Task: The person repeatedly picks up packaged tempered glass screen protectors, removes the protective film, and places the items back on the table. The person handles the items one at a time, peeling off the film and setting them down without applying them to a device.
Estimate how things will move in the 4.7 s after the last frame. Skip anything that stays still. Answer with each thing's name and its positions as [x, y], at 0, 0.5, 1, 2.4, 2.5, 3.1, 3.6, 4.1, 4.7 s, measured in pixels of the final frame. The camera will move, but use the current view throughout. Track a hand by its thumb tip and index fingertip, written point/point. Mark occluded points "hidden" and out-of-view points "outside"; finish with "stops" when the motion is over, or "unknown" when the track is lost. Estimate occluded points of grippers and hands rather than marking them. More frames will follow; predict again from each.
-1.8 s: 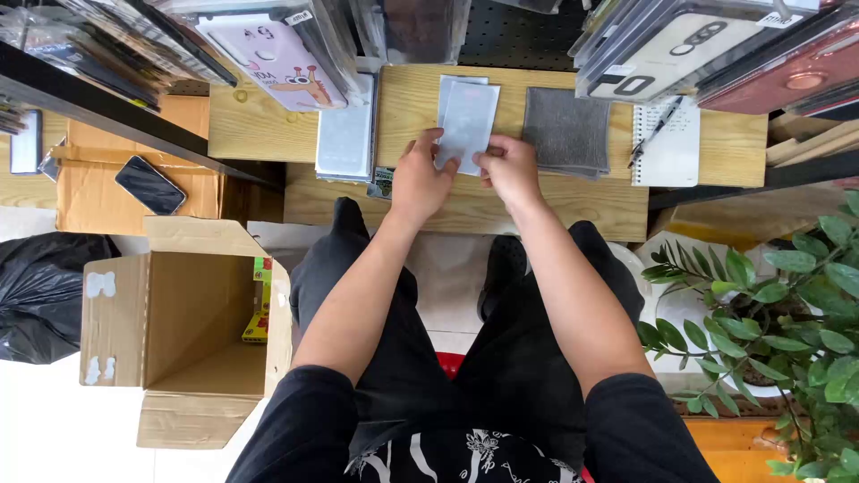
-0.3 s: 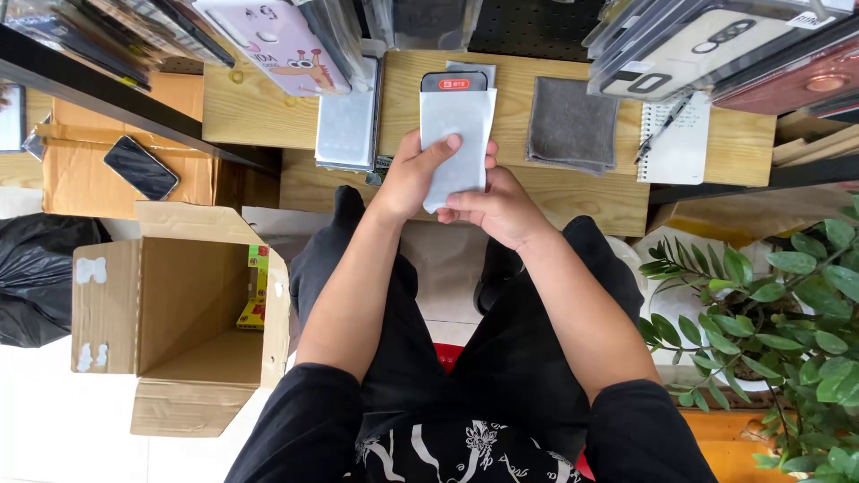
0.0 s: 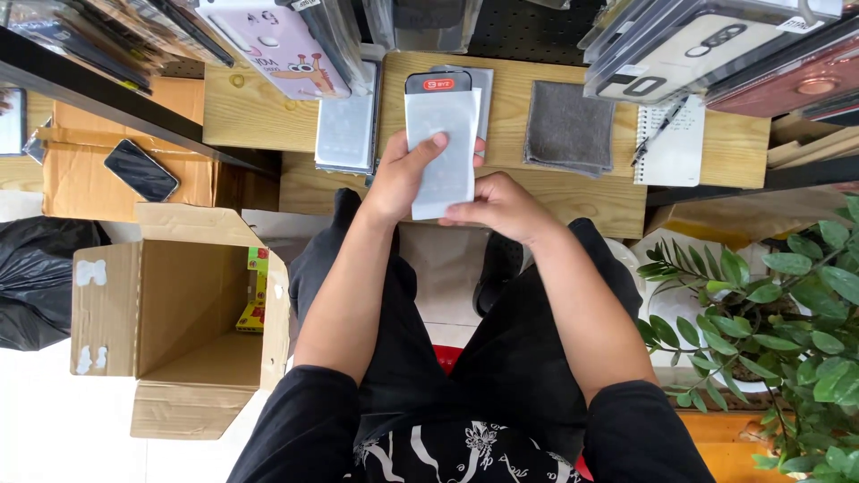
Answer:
white translucent paper sleeve: [443, 153] [495, 231] [486, 249] [443, 140] [441, 138] [433, 132] [441, 133] [407, 119] [389, 105]
tempered glass screen protector with printed film: [440, 133] [510, 193] [563, 156] [471, 188] [469, 187] [463, 181] [467, 182] [441, 164] [427, 152]
left hand: [460, 131]/[477, 140] [514, 236]/[529, 224] [490, 244]/[522, 236] [445, 147]/[508, 159] [441, 148]/[506, 156] [433, 137]/[503, 153] [447, 146]/[497, 151] [413, 125]/[469, 128] [392, 113]/[447, 104]
right hand: [443, 214]/[439, 210] [559, 200]/[509, 138] [637, 132]/[601, 92] [542, 121]/[536, 133] [558, 121]/[540, 155] [560, 133]/[557, 177] [498, 176]/[496, 108] [456, 212]/[444, 152] [455, 237]/[441, 175]

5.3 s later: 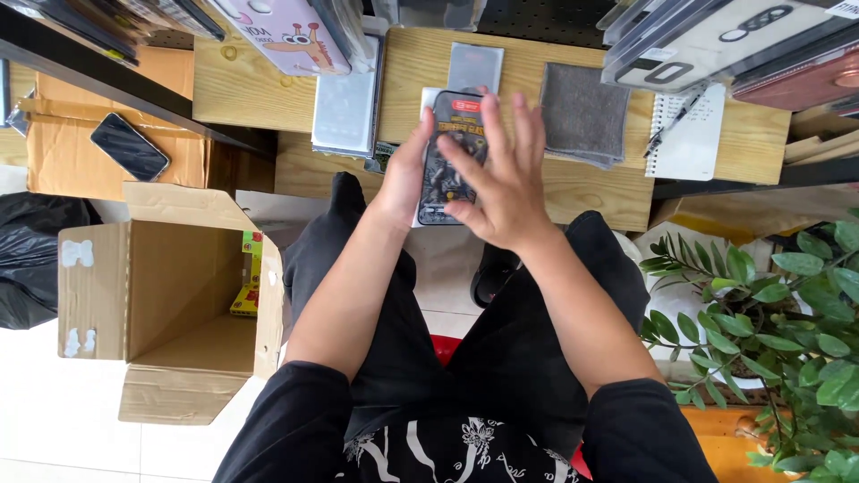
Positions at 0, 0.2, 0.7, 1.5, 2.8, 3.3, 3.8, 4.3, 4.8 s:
white translucent paper sleeve: [428, 101] [404, 89] [385, 78] [390, 87] [453, 122] [458, 131] [440, 118] [436, 105] [419, 101]
tempered glass screen protector with printed film: [452, 158] [440, 147] [425, 138] [431, 146] [476, 174] [478, 178] [470, 171] [465, 167] [451, 157]
left hand: [428, 109]/[485, 111] [399, 82]/[477, 87] [381, 85]/[435, 54] [387, 95]/[449, 63] [456, 132]/[509, 144] [465, 138]/[518, 140] [438, 129]/[501, 132] [434, 113]/[499, 123] [422, 107]/[476, 116]
right hand: [449, 212]/[447, 141] [422, 237]/[403, 179] [420, 263]/[393, 209] [435, 245]/[408, 191] [499, 193]/[489, 117] [470, 210]/[472, 132] [517, 178]/[520, 96] [516, 171]/[513, 97] [512, 185]/[483, 122]

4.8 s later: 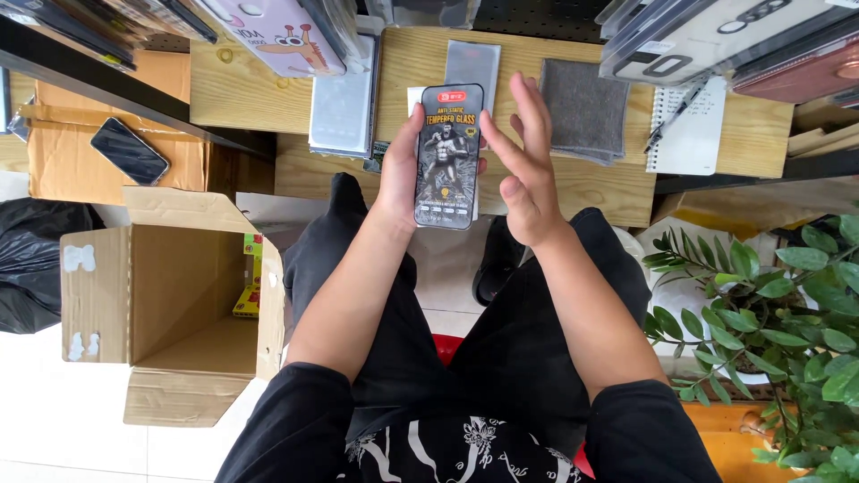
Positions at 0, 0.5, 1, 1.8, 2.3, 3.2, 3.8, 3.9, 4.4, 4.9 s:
white translucent paper sleeve: [415, 99] [462, 194] [459, 196] [459, 175] [418, 196] [438, 190] [423, 183] [421, 175] [458, 166] [459, 161]
tempered glass screen protector with printed film: [448, 156] [428, 139] [425, 135] [422, 135] [423, 139] [421, 135] [426, 135] [430, 137] [465, 162] [481, 174]
left hand: [418, 106]/[472, 113] [399, 100]/[450, 104] [396, 95]/[449, 87] [385, 95]/[435, 76] [382, 101]/[403, 90] [377, 98]/[401, 79] [375, 98]/[396, 75] [384, 96]/[401, 75] [452, 131]/[484, 98] [486, 142]/[490, 100]
right hand: [509, 183]/[479, 119] [492, 210]/[449, 158] [499, 223]/[449, 177] [496, 231]/[449, 188] [444, 246]/[418, 193] [474, 227]/[460, 176] [455, 242]/[434, 192] [455, 242]/[433, 194] [503, 211]/[465, 156] [487, 209]/[500, 107]

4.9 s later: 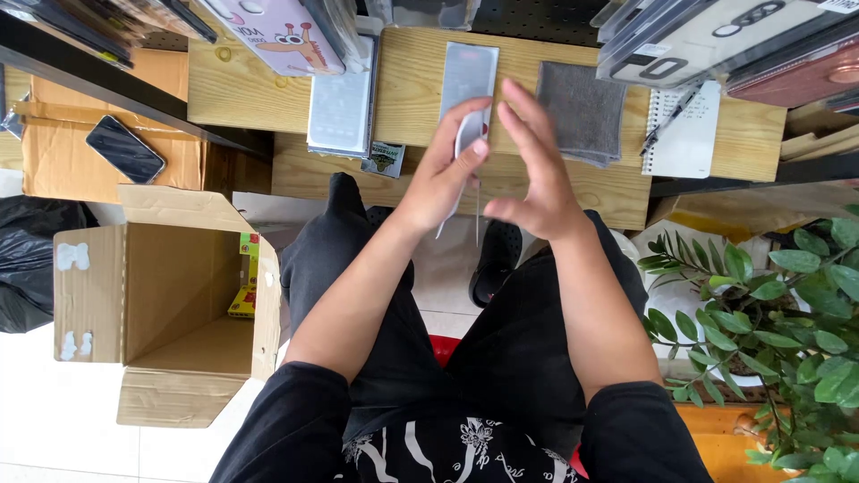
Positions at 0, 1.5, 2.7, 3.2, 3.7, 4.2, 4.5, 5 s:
white translucent paper sleeve: [459, 161] [485, 165] [496, 171] [504, 183] [481, 160] [435, 129] stops
tempered glass screen protector with printed film: [481, 174] [504, 177] [525, 161] [534, 175] [509, 147] [567, 163] [565, 161] [558, 145]
left hand: [486, 142]/[491, 101] [521, 189]/[498, 96] [527, 209]/[504, 107] [531, 223]/[522, 123] [518, 190]/[482, 91] [455, 131]/[425, 68] [460, 125]/[436, 73] [458, 122]/[436, 76]
right hand: [487, 209]/[501, 108] [504, 162]/[514, 114] [535, 157]/[516, 96] [546, 126]/[524, 102] [516, 173]/[513, 96] [640, 120]/[559, 80] [635, 128]/[560, 83] [609, 121]/[564, 71]

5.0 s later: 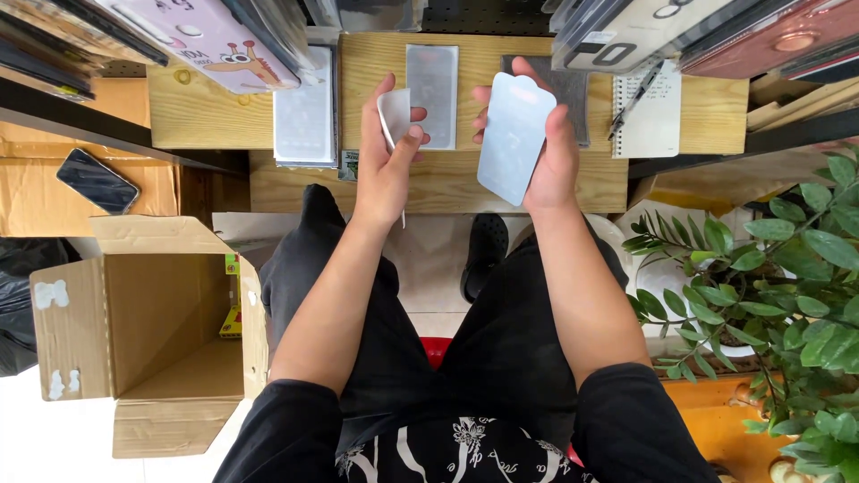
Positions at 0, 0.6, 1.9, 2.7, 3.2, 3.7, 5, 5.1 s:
white translucent paper sleeve: [395, 131] [407, 141] [416, 152] [423, 170] [422, 190] [436, 165] [434, 156] [439, 147]
tempered glass screen protector with printed film: [515, 140] [524, 149] [508, 143] [510, 152] [511, 154] [538, 124] [468, 135] [462, 128]
left hand: [414, 125]/[390, 81] [428, 133]/[411, 92] [442, 142]/[428, 104] [452, 156]/[445, 131] [441, 156]/[464, 143] [437, 134]/[436, 137] [452, 150]/[455, 141] [449, 148]/[450, 148]
right hand: [559, 111]/[515, 65] [586, 97]/[515, 72] [562, 83]/[505, 66] [569, 108]/[504, 72] [567, 114]/[502, 80] [601, 93]/[569, 41] [510, 132]/[522, 78] [471, 137]/[480, 86]

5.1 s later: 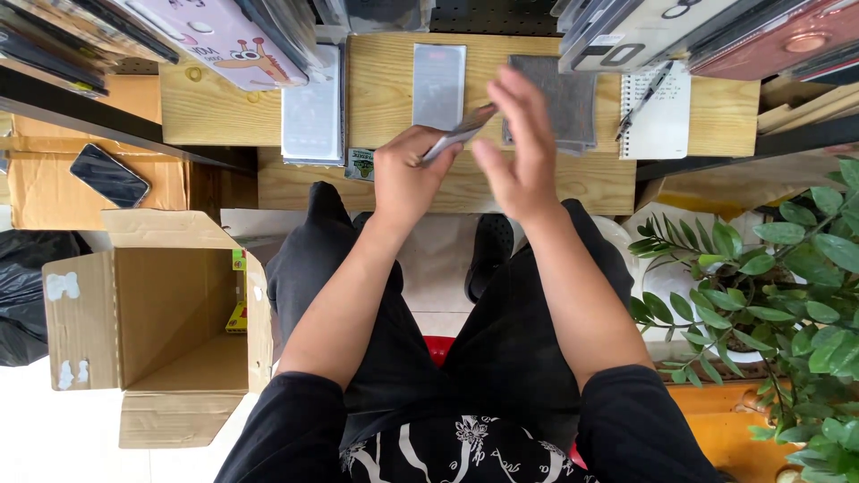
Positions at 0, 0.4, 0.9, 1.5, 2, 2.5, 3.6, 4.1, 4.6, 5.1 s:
white translucent paper sleeve: [446, 145] [429, 139] [457, 126] [456, 145] [449, 132] [453, 146] [448, 113] [393, 126] [316, 117] [322, 97]
left hand: [456, 147]/[456, 147] [422, 120]/[412, 114] [424, 121]/[406, 124] [441, 140]/[414, 153] [431, 137]/[410, 123] [423, 146]/[422, 123] [388, 101]/[397, 99] [370, 112]/[371, 107] [276, 101]/[279, 95] [346, 110]/[293, 96]
right hand: [478, 136]/[487, 84] [445, 153]/[467, 92] [496, 120]/[501, 122] [470, 137]/[504, 149] [484, 130]/[497, 126] [493, 157]/[482, 129] [494, 111]/[490, 101] [517, 92]/[509, 119] [491, 112]/[502, 155] [482, 117]/[461, 152]

